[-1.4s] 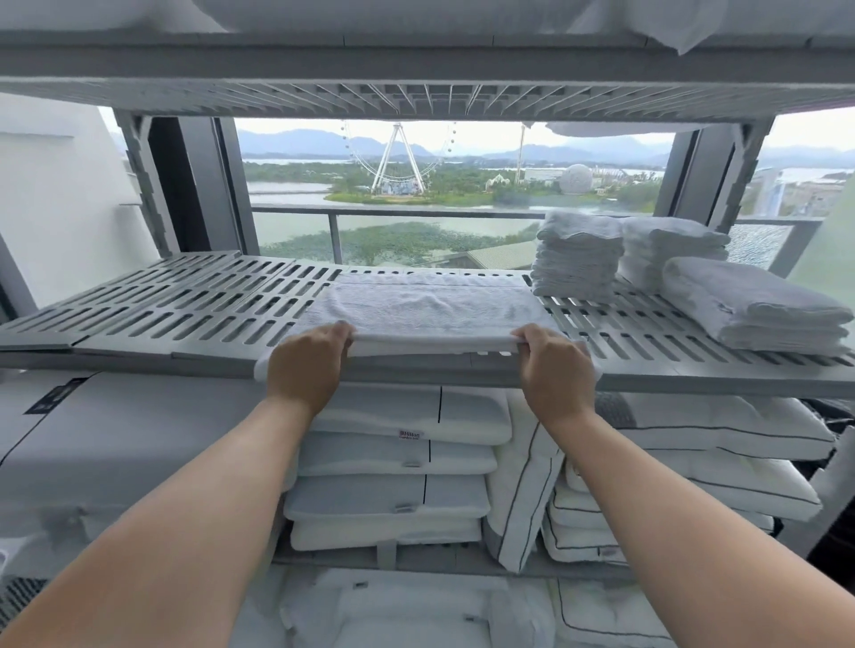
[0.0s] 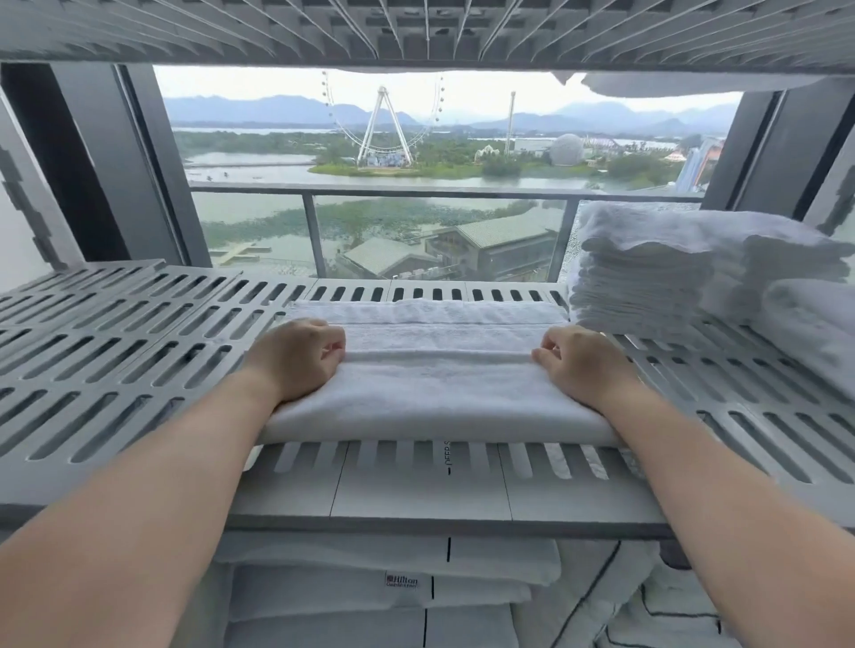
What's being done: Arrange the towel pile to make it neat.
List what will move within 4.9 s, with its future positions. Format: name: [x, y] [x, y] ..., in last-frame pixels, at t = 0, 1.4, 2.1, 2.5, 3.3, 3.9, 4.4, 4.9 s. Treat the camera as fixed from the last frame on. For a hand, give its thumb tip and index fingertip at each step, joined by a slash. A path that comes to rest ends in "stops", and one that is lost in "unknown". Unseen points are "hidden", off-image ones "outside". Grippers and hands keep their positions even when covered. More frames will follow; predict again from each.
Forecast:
white hand towel: [434, 374] [432, 375] [436, 387] [432, 386] [438, 359] [443, 393] stops
left hand: [337, 348]/[335, 357] [348, 345]/[332, 330] [373, 301]/[382, 301] [374, 301]/[382, 302] [365, 265]/[365, 269] [366, 388]/[360, 378] [352, 396]/[348, 394] [453, 380]/[439, 372]
right hand: [536, 351]/[546, 358] [487, 355]/[494, 340] [492, 304]/[481, 298] [488, 301]/[484, 296] [498, 262]/[509, 267] [555, 389]/[548, 378] [616, 396]/[592, 390] [590, 419]/[582, 423]

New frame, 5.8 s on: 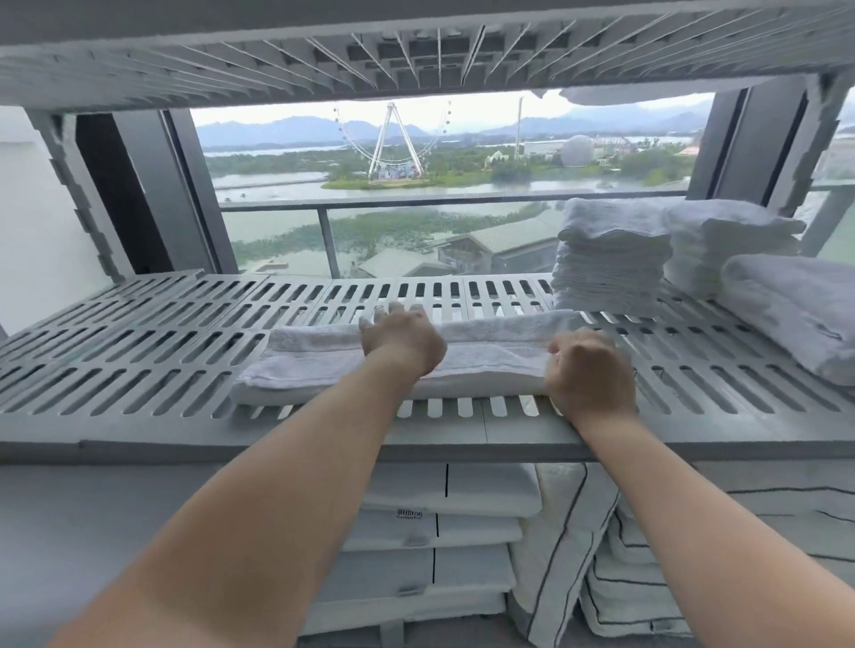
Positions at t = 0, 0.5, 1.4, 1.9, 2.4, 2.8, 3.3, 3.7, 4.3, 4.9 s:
white hand towel: [434, 358] [426, 361] [416, 361] [421, 352] [339, 345] [335, 348] [333, 356] [339, 356] [322, 354] [373, 346]
left hand: [418, 332]/[406, 314] [498, 346]/[474, 321] [493, 363]/[479, 341] [422, 366]/[415, 340] [255, 299]/[278, 317] [285, 323]/[296, 329] [312, 315]/[322, 314] [318, 333]/[322, 310] [252, 353]/[260, 364] [353, 321]/[356, 304]
right hand: [567, 361]/[563, 353] [576, 354]/[589, 353] [517, 336]/[533, 326] [485, 282]/[497, 265] [308, 341]/[291, 314] [263, 383]/[264, 347] [336, 348]/[349, 328] [340, 349]/[357, 325] [360, 373]/[343, 358] [432, 348]/[414, 342]

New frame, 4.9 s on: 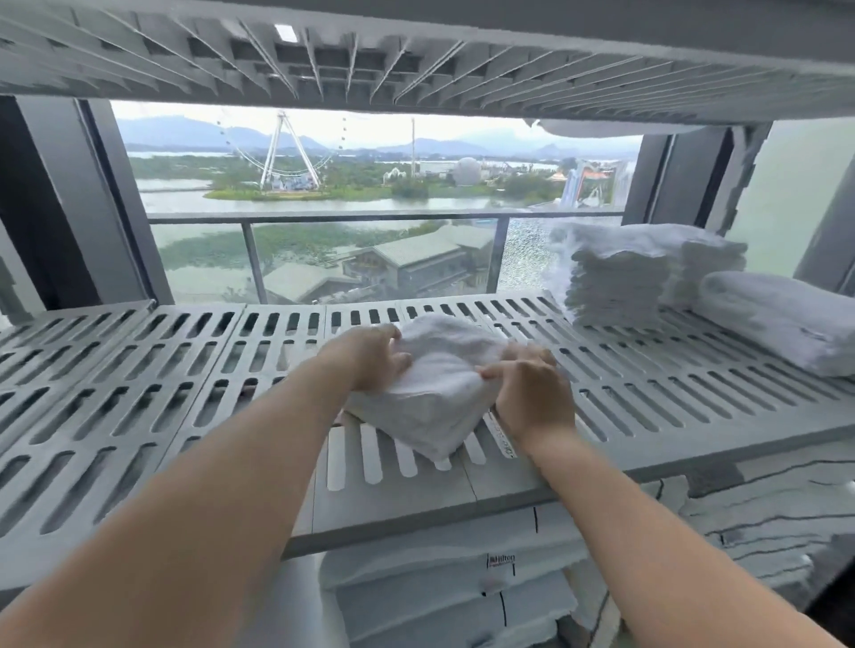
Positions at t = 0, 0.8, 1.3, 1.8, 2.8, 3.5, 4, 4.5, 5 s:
white hand towel: [434, 381] [477, 376] [568, 358] [835, 350] outside outside outside [847, 273] [836, 278]
left hand: [408, 354]/[397, 334] [449, 360]/[444, 341] [532, 351]/[521, 314] [757, 334]/[750, 298] [803, 242]/[806, 233] [827, 268]/[793, 255] [838, 272]/[813, 264] [769, 286]/[748, 280] [792, 294]/[748, 289]
right hand: [512, 378]/[485, 373] [502, 390]/[531, 352] [614, 382]/[616, 330] outside outside outside outside outside outside

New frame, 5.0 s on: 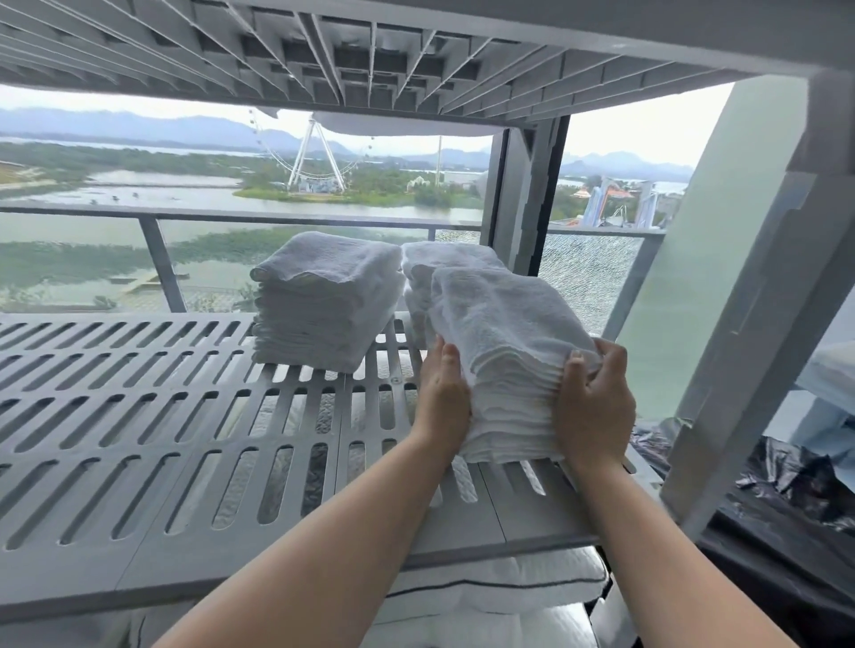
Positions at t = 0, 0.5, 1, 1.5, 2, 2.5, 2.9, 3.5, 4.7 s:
tall stack of folded white towels: [326, 302] [326, 302] [326, 302] [326, 302] [326, 303] [331, 302] [322, 306] [328, 303] [351, 304]
left hand: [449, 344]/[447, 332] [445, 344]/[449, 342] [427, 347]/[443, 346] [275, 277]/[295, 273] [239, 292]/[245, 292] [256, 306]/[263, 311] [235, 296]/[247, 302] [257, 287]/[286, 299] [287, 274]/[322, 289]
right hand: [583, 357]/[592, 344] [569, 353]/[578, 344] [506, 287]/[492, 274] [436, 237]/[444, 231] [421, 274]/[427, 276] [431, 265]/[440, 261] [329, 254]/[350, 234] [310, 352]/[312, 275] [339, 262]/[341, 253]

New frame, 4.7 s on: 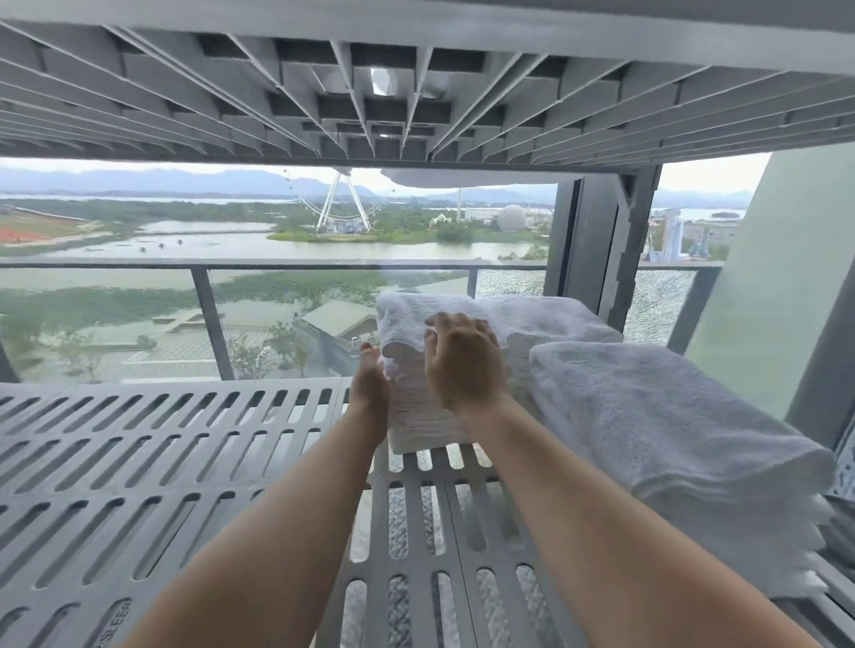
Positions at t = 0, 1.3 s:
left hand: [370, 342]/[403, 356] [377, 380]/[381, 380]
right hand: [435, 332]/[433, 320] [431, 383]/[437, 355]

